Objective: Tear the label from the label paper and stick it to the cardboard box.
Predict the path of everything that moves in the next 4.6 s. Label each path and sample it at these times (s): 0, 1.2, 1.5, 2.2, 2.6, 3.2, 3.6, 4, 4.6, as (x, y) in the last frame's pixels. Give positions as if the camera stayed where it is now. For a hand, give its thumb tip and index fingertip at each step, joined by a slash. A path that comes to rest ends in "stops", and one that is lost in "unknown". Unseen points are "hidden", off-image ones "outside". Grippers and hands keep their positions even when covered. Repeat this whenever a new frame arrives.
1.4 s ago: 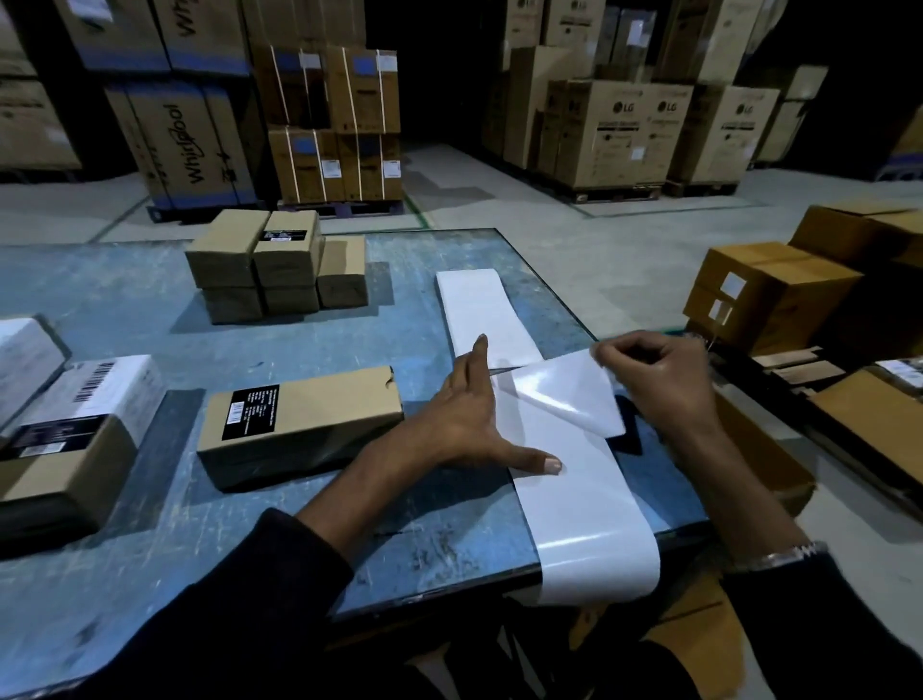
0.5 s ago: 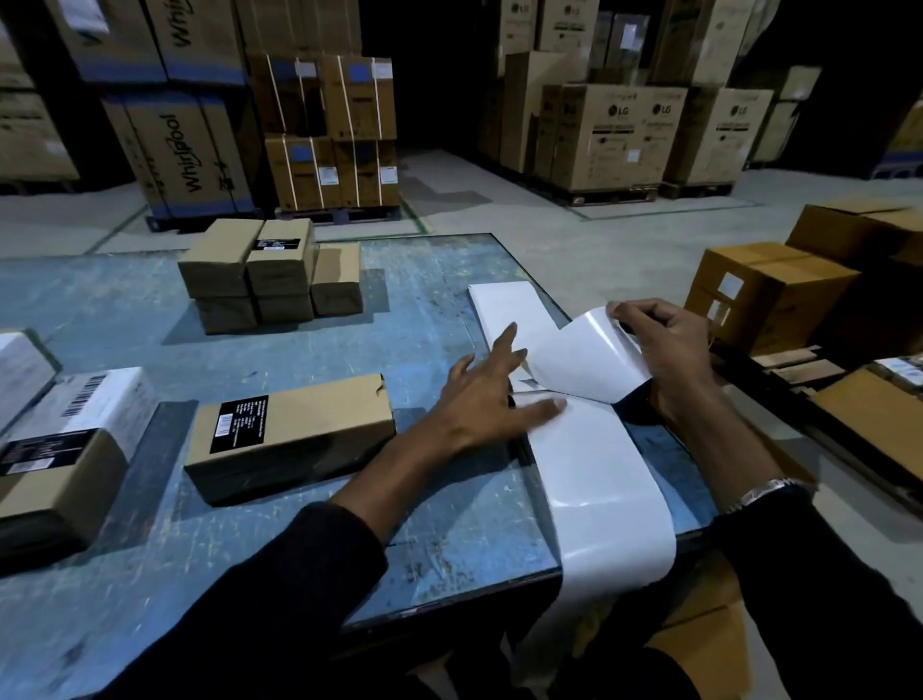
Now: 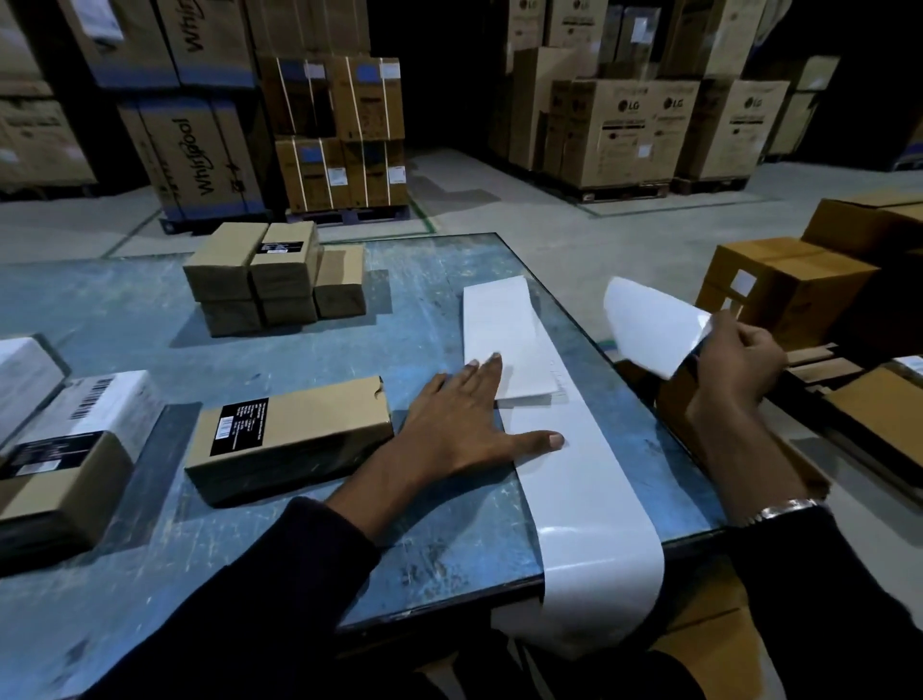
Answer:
white shipping label: (653, 326) (359, 359) (331, 374) (334, 402) (333, 415) (335, 416) (333, 416) (333, 419) (324, 427)
long white strip of label paper: (557, 437) (535, 412) stops
left hand: (558, 436)/(497, 349) (312, 307)/(306, 289) (266, 311)/(260, 279) (292, 348)/(282, 292) (295, 364)/(286, 327) (295, 363)/(288, 333) (296, 364)/(287, 336) (298, 376)/(286, 342) (290, 395)/(294, 340)
right hand: (718, 313)/(714, 317) (360, 434)/(408, 334) (376, 418)/(399, 452) (385, 452)/(387, 472) (373, 454)/(382, 475) (381, 452)/(382, 476) (378, 454)/(378, 472) (380, 452)/(380, 474) (361, 467)/(400, 484)

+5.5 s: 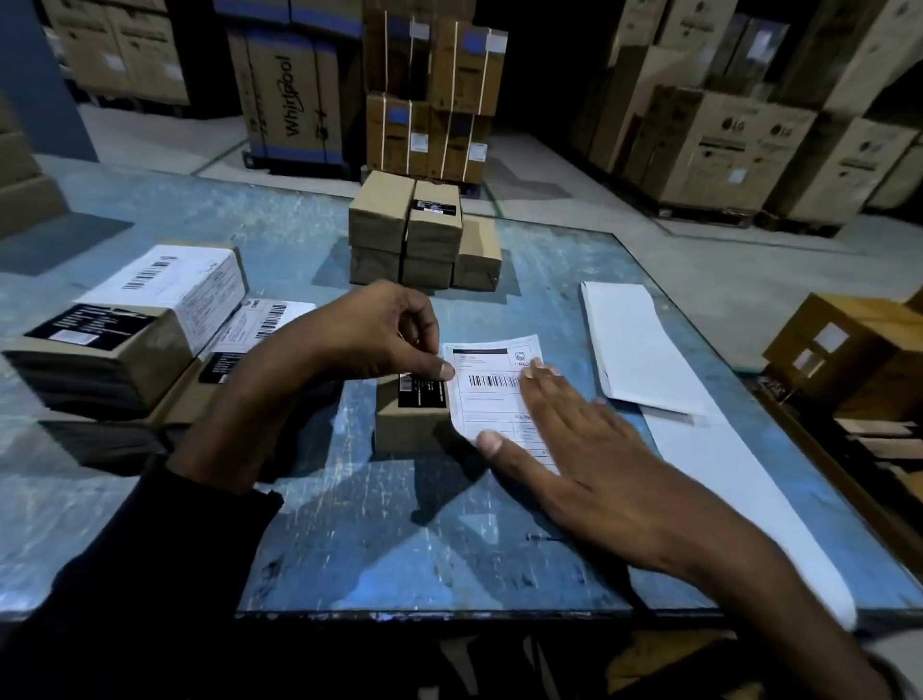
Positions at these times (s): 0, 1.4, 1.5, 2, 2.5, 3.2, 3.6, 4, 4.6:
white shipping label: (495, 400) (493, 403) (490, 405) (493, 403) (504, 406) (485, 407) (518, 371) (500, 402) (537, 348)
small cardboard box with black sticker: (461, 408) (460, 405) (461, 404) (464, 403) (476, 403) (457, 406) (461, 402) (468, 402) (500, 335)
left hand: (451, 378)/(432, 353) (414, 425)/(423, 370) (418, 423)/(427, 367) (435, 379)/(439, 377) (448, 378)/(461, 331) (423, 406)/(430, 353) (412, 412)/(424, 356) (426, 437)/(422, 353) (464, 384)/(435, 265)
right hand: (490, 437)/(515, 359) (507, 405)/(530, 351) (508, 374)/(532, 343) (515, 414)/(519, 348) (542, 400)/(526, 352) (487, 402)/(492, 346) (420, 392)/(443, 335) (534, 395)/(540, 348) (557, 283)/(546, 281)

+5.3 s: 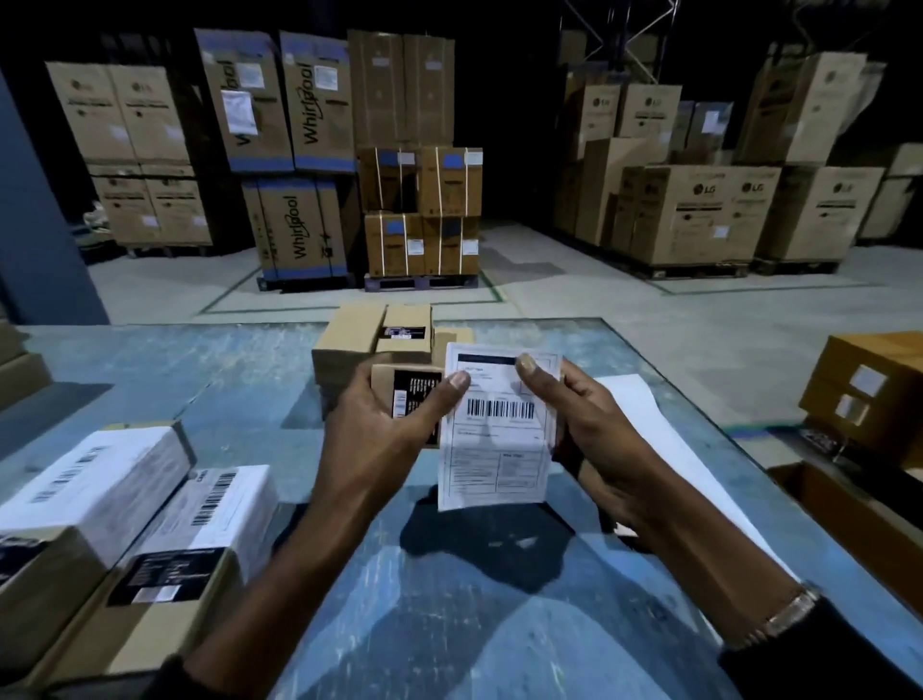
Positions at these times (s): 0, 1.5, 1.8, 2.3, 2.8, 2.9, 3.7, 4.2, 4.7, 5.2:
white shipping label: (498, 426) (491, 454) (491, 462) (485, 465) (483, 464) (482, 467) (479, 468) (478, 465) (474, 431) (508, 413)
small cardboard box with black sticker: (464, 406) (458, 417) (460, 422) (444, 429) (443, 427) (440, 429) (442, 428) (439, 426) (446, 404) (475, 394)
left hand: (472, 380)/(420, 365) (481, 418)/(384, 366) (489, 409)/(377, 372) (446, 391)/(365, 371) (421, 390)/(363, 373) (450, 390)/(364, 374) (457, 402)/(362, 375) (451, 397)/(372, 371) (400, 358)/(407, 375) (435, 473)/(451, 352)
right hand: (520, 371)/(505, 366) (499, 402)/(517, 370) (505, 407)/(520, 382) (538, 370)/(498, 379) (546, 382)/(502, 388) (511, 387)/(497, 394) (483, 408)/(494, 371) (506, 379)/(491, 355) (532, 365)/(489, 385) (548, 391)/(515, 380)

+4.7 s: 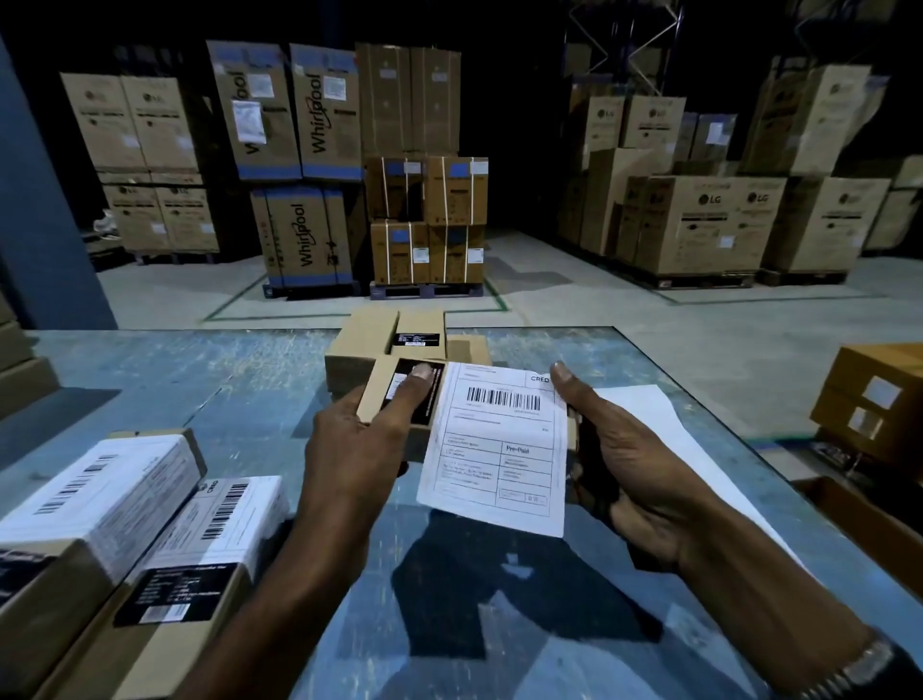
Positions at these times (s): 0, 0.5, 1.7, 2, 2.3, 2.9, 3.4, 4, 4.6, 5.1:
white shipping label: (498, 442) (533, 423) (522, 492) (521, 495) (521, 502) (528, 498) (525, 502) (525, 508) (517, 507) (514, 512)
small cardboard box with black sticker: (469, 413) (498, 402) (499, 524) (498, 526) (499, 530) (499, 528) (500, 529) (500, 539) (498, 539) (492, 538)
left hand: (422, 365)/(427, 382) (455, 485)/(473, 358) (500, 569)/(508, 477) (501, 559)/(507, 465) (502, 554)/(507, 471) (504, 551)/(521, 485) (495, 485)/(496, 470) (495, 517)/(503, 481) (481, 535)/(502, 483) (457, 537)/(489, 482)
right hand: (558, 373)/(512, 393) (575, 401)/(538, 388) (540, 556)/(497, 470) (544, 553)/(501, 468) (549, 562)/(500, 474) (555, 560)/(513, 516) (519, 469)/(519, 491) (515, 522)/(498, 502) (508, 544)/(495, 505) (560, 561)/(501, 496)

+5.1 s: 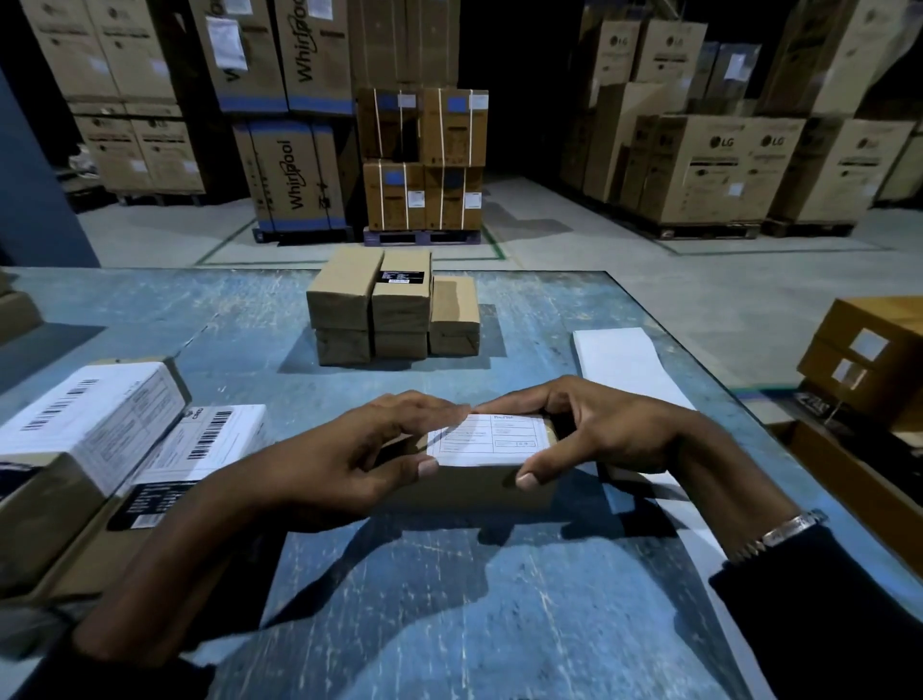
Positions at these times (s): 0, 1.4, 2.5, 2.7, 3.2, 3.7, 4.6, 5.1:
white shipping label: (487, 439) (497, 440) (501, 442) (499, 444) (502, 447) (500, 450) (500, 447) (497, 363)
small cardboard box with black sticker: (466, 462) (477, 466) (474, 472) (476, 472) (476, 473) (472, 476) (468, 473) (465, 380)
left hand: (431, 459)/(465, 411) (467, 484)/(483, 412) (433, 412)/(461, 408) (475, 417)/(467, 415) (481, 427)/(459, 390) (441, 378)/(445, 382) (401, 355)/(434, 378) (457, 383)/(414, 354)
right hand: (529, 483)/(477, 425) (535, 489)/(480, 429) (512, 374)/(476, 397) (495, 437)/(465, 417) (499, 452)/(467, 425) (487, 420)/(460, 413) (522, 516)/(491, 448) (526, 392)/(517, 316)

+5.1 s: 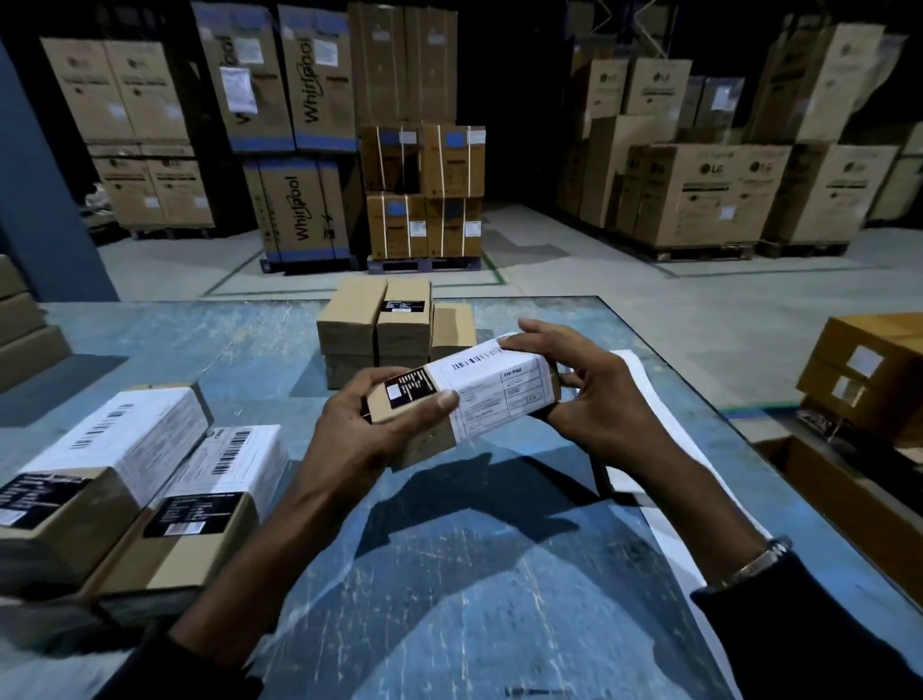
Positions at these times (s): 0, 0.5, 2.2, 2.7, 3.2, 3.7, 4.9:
white shipping label: (490, 384) (506, 403) (510, 420) (501, 402) (495, 404) (499, 424) (230, 418)
small cardboard box with black sticker: (461, 400) (474, 414) (482, 421) (477, 415) (474, 414) (478, 450) (195, 481)
left hand: (453, 401)/(415, 377) (484, 460)/(435, 382) (447, 471)/(462, 381) (471, 472)/(442, 381) (473, 470)/(440, 390) (483, 476)/(452, 418) (260, 447)/(211, 406)
right hand: (517, 410)/(507, 341) (484, 375)/(503, 356) (535, 346)/(518, 353) (524, 352)/(506, 373) (533, 391)/(508, 381) (525, 409)/(506, 400) (501, 386)/(467, 421)

